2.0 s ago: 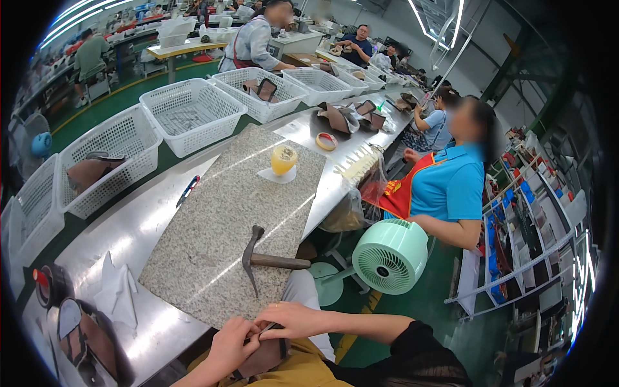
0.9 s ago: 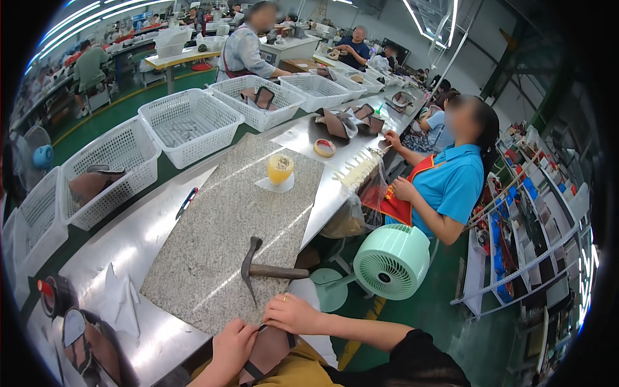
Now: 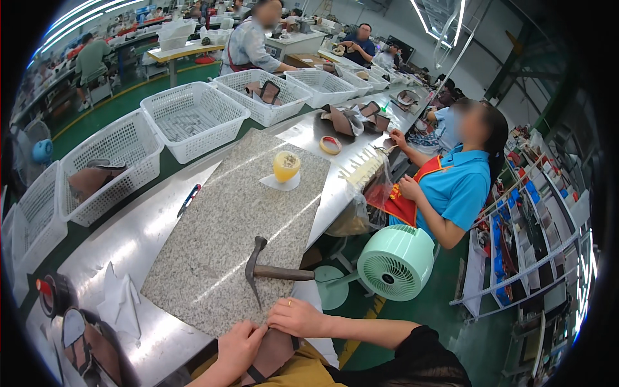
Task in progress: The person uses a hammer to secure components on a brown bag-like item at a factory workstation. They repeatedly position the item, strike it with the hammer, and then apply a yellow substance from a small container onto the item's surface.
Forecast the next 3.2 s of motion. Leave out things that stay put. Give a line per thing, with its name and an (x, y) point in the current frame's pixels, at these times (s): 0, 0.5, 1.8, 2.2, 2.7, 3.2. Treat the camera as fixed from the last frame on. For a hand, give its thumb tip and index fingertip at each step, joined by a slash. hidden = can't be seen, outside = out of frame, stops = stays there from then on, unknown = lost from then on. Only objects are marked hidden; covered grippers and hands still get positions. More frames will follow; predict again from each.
brown bag-like item with black trim: (271, 354) (270, 354) (269, 354) (269, 354) (280, 324) (271, 350)
right hand: (274, 327)/(273, 322) (274, 327)/(272, 322) (274, 328)/(272, 322) (273, 325)/(272, 321) (243, 337)/(229, 330) (267, 267)/(266, 253)

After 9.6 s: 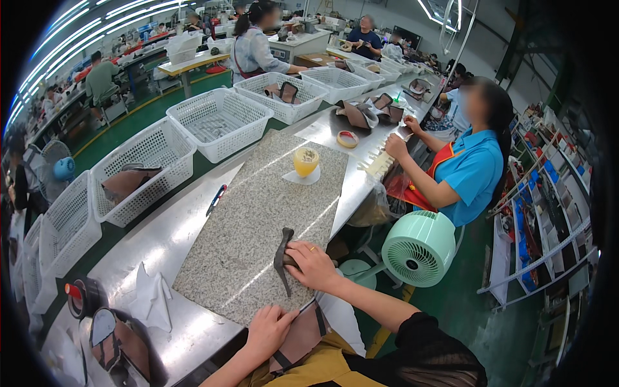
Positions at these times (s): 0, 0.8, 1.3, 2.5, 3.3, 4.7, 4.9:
hammer with wooden handle: (289, 261) (289, 261) (291, 258) (327, 310) (323, 305) (315, 318) (314, 319)
right hand: (289, 267)/(289, 251) (289, 268)/(288, 251) (292, 266)/(290, 249) (325, 317)/(311, 306) (321, 315)/(310, 309) (317, 323)/(305, 312) (317, 327)/(305, 315)

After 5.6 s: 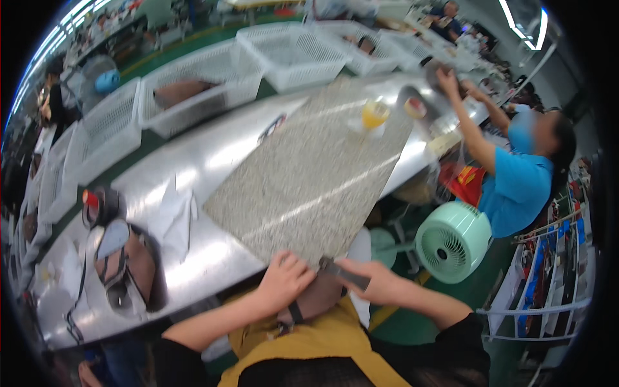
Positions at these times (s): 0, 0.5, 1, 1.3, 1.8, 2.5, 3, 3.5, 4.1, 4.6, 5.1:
brown bag-like item with black trim: (313, 298) (316, 298) (314, 297) (315, 297) (313, 299) (312, 300) (314, 296) (306, 326) (312, 322) (298, 309) (303, 308)
hammer with wooden handle: (345, 274) (355, 269) (353, 272) (358, 269) (343, 286) (336, 287) (326, 222) (333, 224) stops
left hand: (304, 281)/(310, 274) (305, 281)/(312, 274) (299, 284)/(307, 277) (299, 284)/(307, 278) (295, 286)/(303, 281) (292, 293)/(298, 285) (298, 283)/(299, 278) (292, 312)/(295, 304) (294, 315)/(289, 311) (302, 290)/(289, 283) (311, 289)/(308, 285)
right hand: (340, 284)/(335, 263) (347, 280)/(338, 264) (343, 279)/(333, 268) (344, 285)/(330, 268) (342, 292)/(327, 272) (334, 292)/(324, 277) (324, 234)/(324, 216) (310, 316)/(308, 307) (316, 305)/(311, 296) (318, 283)/(321, 274) (328, 291)/(331, 283)

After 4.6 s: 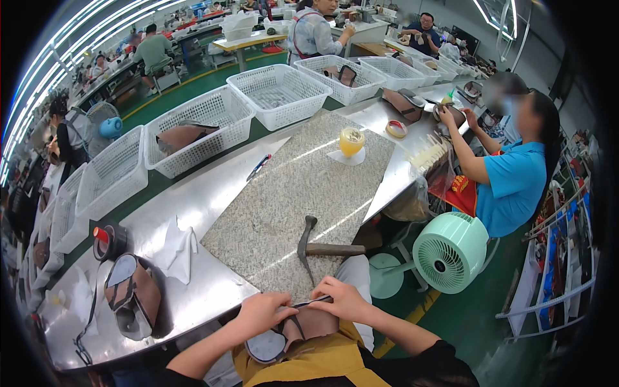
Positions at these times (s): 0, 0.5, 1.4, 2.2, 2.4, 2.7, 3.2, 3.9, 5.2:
brown bag-like item with black trim: (295, 331) (303, 332) (308, 324) (309, 330) (309, 330) (309, 329) (310, 332) (310, 331) (303, 323)
hammer with wooden handle: (319, 250) (319, 250) (314, 246) (343, 288) (342, 295) (335, 299) (338, 302) (333, 299) (327, 293)
left hand: (297, 312)/(285, 307) (305, 311)/(303, 308) (304, 305)/(308, 298) (300, 310)/(306, 301) (300, 311)/(306, 303) (297, 309)/(303, 301) (294, 316)/(301, 305) (290, 318)/(298, 307) (296, 313)/(291, 303)
right hand: (312, 305)/(315, 297) (322, 312)/(326, 305) (320, 249)/(321, 238) (342, 295)/(330, 285) (340, 303)/(328, 291) (331, 302)/(323, 294) (342, 313)/(322, 297) (328, 304)/(319, 294) (322, 300)/(320, 299)

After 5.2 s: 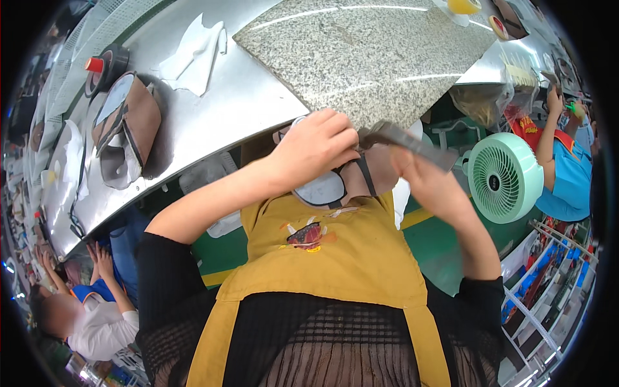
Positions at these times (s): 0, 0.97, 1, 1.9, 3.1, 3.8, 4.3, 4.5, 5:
brown bag-like item with black trim: (343, 174) (313, 146) (308, 122) (319, 55) (330, 65) stops
hammer with wooden handle: (408, 145) (465, 91) (465, 91) (423, 73) (437, 58) stops
small yellow glue bottle: (463, 5) (463, 5) (463, 5) (463, 5) (457, 7) (457, 3) (461, 10) (483, 11) outside
left hand: (350, 158)/(350, 142) (188, 175)/(182, 154) (200, 122)/(197, 105) (316, 27)/(318, 1) (421, 29)/(431, 25) (427, 23)/(438, 18) (428, 25)/(438, 19) (426, 24)/(436, 19) (420, 18)/(428, 16)
right hand: (397, 152)/(392, 149) (434, 128)/(402, 106) (429, 128)/(403, 93) (411, 79)/(417, 59) (447, 6)/outside (446, 8)/outside (451, 7)/outside outside/(484, 0) unknown

